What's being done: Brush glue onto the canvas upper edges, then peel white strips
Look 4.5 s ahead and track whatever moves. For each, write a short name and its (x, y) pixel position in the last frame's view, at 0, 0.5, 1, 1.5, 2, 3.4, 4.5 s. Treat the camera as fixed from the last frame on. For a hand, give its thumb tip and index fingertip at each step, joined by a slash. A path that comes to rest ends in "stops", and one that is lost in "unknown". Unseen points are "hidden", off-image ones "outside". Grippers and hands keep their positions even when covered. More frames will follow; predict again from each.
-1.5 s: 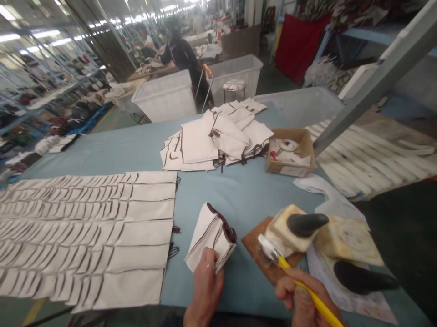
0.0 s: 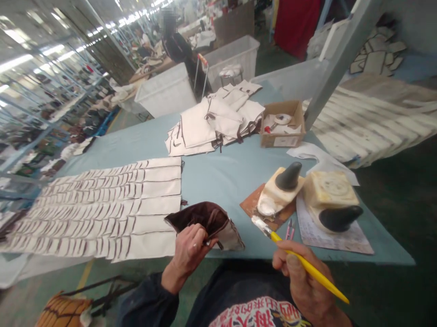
yellow-handled glue brush: (299, 259) (300, 252) (322, 231) (272, 243) (227, 255) (195, 278) (196, 257)
cream canvas upper with brown lining: (206, 227) (209, 228) (212, 241) (215, 254) (204, 282) (190, 284) (189, 271)
left hand: (213, 236)/(204, 243) (207, 226)/(201, 238) unknown
right hand: (288, 255)/(276, 248) (294, 251)/(279, 242) (332, 222)/(315, 225) (276, 232)/(268, 237) (229, 244)/(228, 249) (183, 277)/(185, 286) (187, 258)/(187, 265)

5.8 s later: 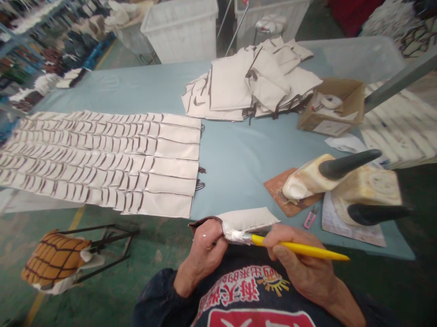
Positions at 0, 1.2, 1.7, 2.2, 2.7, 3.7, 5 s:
yellow-handled glue brush: (287, 246) (288, 248) (315, 231) (306, 229) (294, 231) (284, 235) (295, 185)
cream canvas upper with brown lining: (236, 226) (238, 225) (246, 230) (260, 234) (253, 229) (251, 223) (260, 216)
left hand: (223, 233)/(226, 245) (227, 232)/(242, 233) (240, 232)/(248, 237) (257, 229)/(254, 229) (250, 222)/(251, 221) (250, 215)/(253, 213) (246, 232)/(246, 236)
right hand: (271, 244)/(263, 250) (277, 242)/(271, 249) (303, 226)/(288, 229) (300, 223)/(285, 225) (289, 221)/(278, 222) (280, 226)/(268, 226) (292, 180)/(282, 181)

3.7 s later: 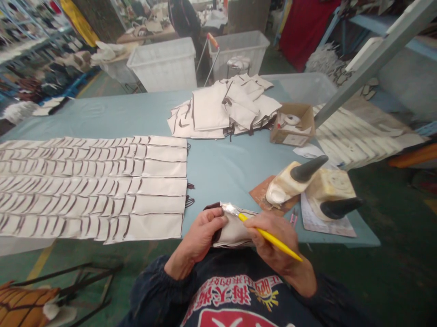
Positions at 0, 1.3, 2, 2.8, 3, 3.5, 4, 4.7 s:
yellow-handled glue brush: (262, 232) (270, 190) (275, 261) (274, 264) (274, 260) (268, 234) (271, 227) (274, 218)
cream canvas upper with brown lining: (237, 228) (245, 221) (233, 229) (234, 231) (236, 230) (234, 229) (237, 227) (244, 234)
left hand: (235, 220)/(238, 219) (234, 238)/(236, 243) (230, 250)/(230, 260) (228, 250)/(227, 262) (229, 248)/(228, 261) (231, 246)/(227, 261) (233, 233)/(230, 248) (242, 228)/(247, 227)
right hand: (257, 224)/(249, 226) (266, 186)/(260, 188) (261, 257)/(257, 264) (265, 263)/(257, 267) (259, 265)/(252, 270) (273, 223)/(264, 236) unknown

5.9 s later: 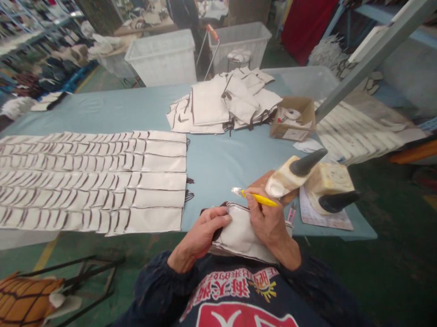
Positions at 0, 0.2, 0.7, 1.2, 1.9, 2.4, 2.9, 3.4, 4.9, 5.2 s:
yellow-handled glue brush: (255, 197) (265, 191) (267, 184) (287, 225) (284, 218) (273, 221) (286, 220) (283, 214) (276, 210) (263, 207)
cream canvas upper with brown lining: (242, 233) (242, 226) (240, 217) (232, 220) (233, 217) (233, 215) (235, 214) (235, 213) (247, 232) (248, 235)
left hand: (235, 218)/(238, 221) (221, 210)/(233, 217) (228, 237)/(225, 248) (227, 237)/(224, 249) (229, 235)/(226, 247) (230, 235)/(226, 248) (228, 232)/(225, 245) (232, 223)/(225, 235) (236, 222)/(242, 223) (238, 225)/(244, 224)
right hand: (249, 193)/(243, 195) (259, 187)/(252, 188) (262, 182)/(256, 184) (274, 222)/(266, 226) (268, 216)/(263, 225) (264, 217)/(259, 228) (273, 217)/(265, 228) (282, 205)/(272, 218) (265, 206)/(257, 208) (258, 204)/(250, 209)

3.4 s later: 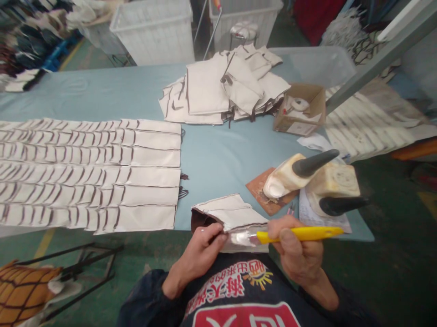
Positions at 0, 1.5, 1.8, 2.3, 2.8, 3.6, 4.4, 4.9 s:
yellow-handled glue brush: (287, 235) (278, 231) (263, 228) (294, 244) (268, 228) (260, 193) (272, 286) (274, 299)
cream canvas upper with brown lining: (230, 222) (243, 249) (244, 253) (245, 254) (243, 256) (241, 229) (231, 235) (239, 235)
left hand: (226, 234)/(219, 246) (230, 239)/(238, 236) (233, 243)/(239, 237) (230, 243)/(235, 235) (233, 247)/(237, 243) (224, 247)/(228, 246) (225, 249)/(225, 267) (226, 250)/(230, 266)
right hand: (287, 225)/(273, 236) (266, 225)/(256, 225) (257, 225)/(247, 227) (279, 234)/(265, 233) (264, 229)/(253, 226) (256, 192)/(250, 190) (258, 279)/(252, 283) (258, 289)/(252, 294)

